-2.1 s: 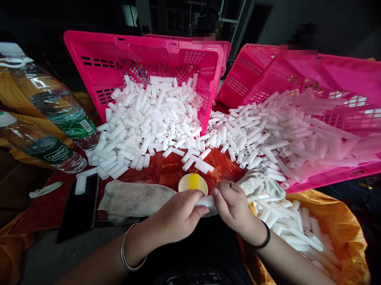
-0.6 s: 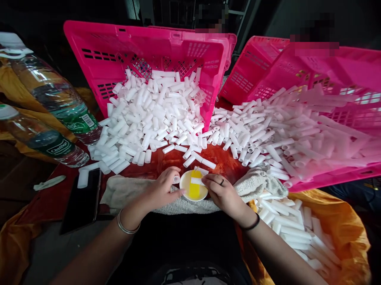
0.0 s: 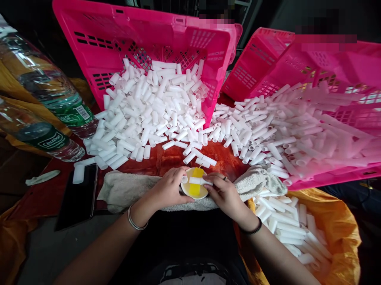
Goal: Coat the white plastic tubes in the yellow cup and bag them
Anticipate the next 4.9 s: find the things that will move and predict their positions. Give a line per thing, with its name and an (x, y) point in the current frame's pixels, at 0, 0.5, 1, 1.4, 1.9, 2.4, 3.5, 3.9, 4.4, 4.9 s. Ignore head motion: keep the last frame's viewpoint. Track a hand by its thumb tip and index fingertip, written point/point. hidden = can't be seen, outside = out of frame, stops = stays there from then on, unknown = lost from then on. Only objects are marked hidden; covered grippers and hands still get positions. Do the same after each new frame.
short white plastic tube cap: (184, 180) (183, 180) (188, 176) (201, 190) hidden hidden hidden hidden hidden hidden
white plastic tube: (200, 181) (202, 182) (207, 180) (214, 190) hidden hidden hidden hidden hidden hidden
short white plastic tube cap: hidden hidden hidden hidden hidden (166, 160) (184, 177) (183, 177) (179, 174) (196, 186)
white plastic tube: hidden hidden hidden hidden hidden (230, 148) (200, 185) (200, 185) (204, 184) (209, 188)
left hand: (192, 202)/(189, 176) (193, 203)/(189, 176) (187, 179)/(189, 173) (204, 195)/(202, 194) (179, 149)/(178, 141) (168, 161)/(169, 156) (191, 202)/(190, 171) (191, 202)/(189, 171) (187, 185)/(183, 174) (194, 187)/(195, 180)
right hand: (206, 184)/(202, 180) (206, 186)/(204, 180) (214, 182)/(213, 177) (213, 184)/(213, 190) (262, 178)/(268, 176) (229, 151)/(231, 152) (208, 191)/(202, 182) (210, 191)/(204, 187) (211, 191)/(208, 184) (212, 183)/(206, 187)

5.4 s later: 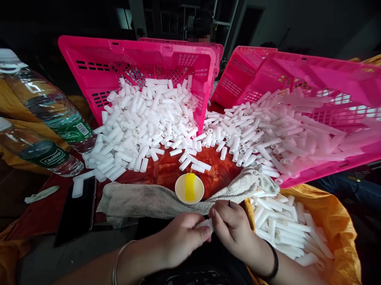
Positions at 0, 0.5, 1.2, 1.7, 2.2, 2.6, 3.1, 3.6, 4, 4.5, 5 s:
short white plastic tube cap: hidden hidden (162, 181) (182, 185) (181, 184) (180, 184) (181, 181) (190, 188) (192, 193) (193, 195) hidden
white plastic tube: hidden hidden (202, 184) (195, 191) (193, 192) (195, 191) (199, 182) (200, 185) (200, 187) (199, 189) hidden
left hand: (213, 228)/(208, 240) (151, 155)/(161, 152) (152, 185)/(163, 181) (190, 208)/(186, 177) (189, 209)/(185, 178) (188, 207)/(184, 177) (181, 184)/(182, 179) (192, 192)/(192, 187) (199, 194)/(196, 200) (201, 193)/(198, 203) (153, 163)/(150, 159)
right hand: (210, 209)/(214, 227) (250, 174)/(250, 170) (209, 188)/(199, 175) (200, 194)/(192, 184) (200, 196)/(195, 195) (199, 192)/(196, 187) (204, 184)/(203, 179) (200, 174)/(202, 184) (197, 170)/(207, 182) (191, 170)/(202, 183) (263, 176)/(273, 177)

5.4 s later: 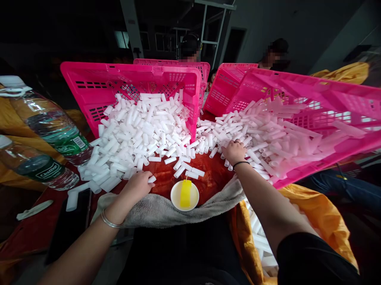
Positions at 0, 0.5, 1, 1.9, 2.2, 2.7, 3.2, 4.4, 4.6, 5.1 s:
short white plastic tube cap: (152, 180) (156, 191) (174, 193) (176, 194) (176, 192) (175, 193) (175, 191) hidden hidden hidden
white plastic tube: hidden (218, 161) (189, 184) (191, 196) (190, 199) (189, 200) (189, 200) hidden hidden hidden
short white plastic tube cap: hidden hidden hidden hidden hidden hidden hidden hidden (133, 174) (150, 178)
left hand: (152, 181)/(152, 179) (152, 193)/(158, 188) (184, 213)/(177, 188) (184, 213)/(179, 184) (184, 213)/(178, 185) (184, 212)/(178, 186) (185, 210)/(176, 187) (147, 178)/(150, 165) (128, 169)/(135, 160) (149, 178)/(147, 174)
right hand: (224, 146)/(231, 144) (217, 157)/(221, 156) (197, 189)/(188, 184) (194, 197)/(191, 195) (194, 200)/(191, 198) (193, 201)/(192, 199) (197, 204)/(195, 203) (246, 185)/(255, 188) (229, 162)/(230, 163) (219, 157)/(220, 156)

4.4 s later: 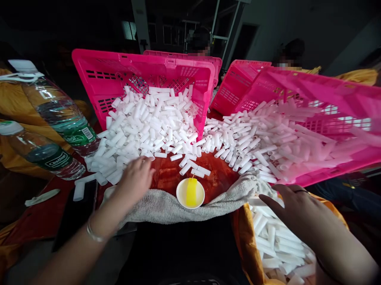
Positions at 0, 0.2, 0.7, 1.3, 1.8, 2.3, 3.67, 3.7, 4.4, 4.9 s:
short white plastic tube cap: hidden (139, 168) (157, 174) (176, 188) (181, 188) (181, 189) (180, 188) (181, 186) (199, 200) (201, 204)
white plastic tube: hidden hidden hidden (198, 183) (197, 189) (197, 195) (205, 190) (206, 189) (212, 200) (211, 202)
left hand: (154, 174)/(157, 160) (134, 163)/(141, 155) (157, 174)/(154, 170) (181, 199)/(180, 186) (188, 210)/(185, 181) (188, 209)/(185, 181) (185, 198)/(183, 184) (184, 194)/(183, 184) (197, 204)/(196, 196) (202, 210)/(198, 197)
right hand: (255, 187)/(264, 190) (237, 162)/(237, 163) (226, 157)/(227, 155) (204, 188)/(196, 181) (202, 192)/(196, 188) (202, 197)/(198, 195) (209, 197)/(208, 191) (210, 195)/(209, 189) (209, 200)/(206, 198) (211, 187)/(215, 201)

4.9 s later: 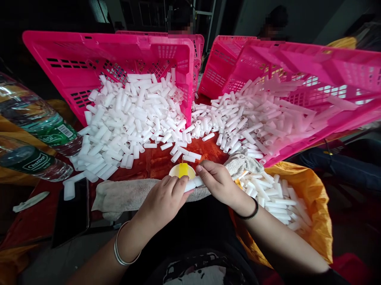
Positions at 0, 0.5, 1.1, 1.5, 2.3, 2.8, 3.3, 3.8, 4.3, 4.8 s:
yellow sponge: (183, 170) (183, 170) (183, 170) (183, 170) (183, 170) (183, 170) (184, 176) stops
short white plastic tube cap: (190, 185) (191, 189) (216, 180) (220, 179) (220, 177) hidden hidden hidden hidden hidden
white plastic tube: (199, 181) (198, 184) (225, 181) (228, 181) (226, 179) hidden hidden hidden hidden hidden
left hand: (191, 190)/(187, 180) (196, 191)/(191, 191) (214, 182)/(216, 173) (214, 176)/(217, 179) (213, 173)/(216, 176) (183, 183)/(184, 168) (178, 193)/(174, 160) (181, 194)/(177, 161) (181, 193)/(175, 158) (182, 193)/(174, 157)
right hand: (197, 167)/(203, 180) (195, 169)/(204, 182) (228, 182)/(229, 182) (231, 184)/(230, 182) (225, 180)/(221, 176) (274, 195)/(278, 194) unknown

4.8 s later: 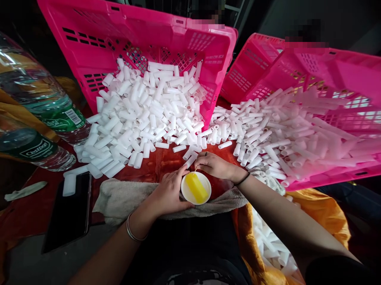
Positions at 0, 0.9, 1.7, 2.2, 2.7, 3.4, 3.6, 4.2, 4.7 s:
thin wooden toothpick: (195, 171) (212, 190) (197, 174) (195, 170) stops
short white plastic tube cap: hidden hidden hidden hidden (168, 177) (182, 183) stops
white plastic tube: hidden hidden hidden (223, 145) (213, 175) (200, 178) stops
left hand: (192, 206)/(189, 164) (193, 205)/(188, 164) (190, 201)/(184, 163) (144, 160)/(146, 161) (172, 184)/(171, 176) (191, 207)/(187, 176) stops
right hand: (196, 166)/(196, 171) (220, 191)/(215, 194) (205, 171)/(202, 177) (225, 138)/(223, 141) (222, 177)/(212, 167) (206, 180)/(201, 177) (205, 179)/(201, 175) (205, 178)/(204, 177) (207, 181)/(205, 178)

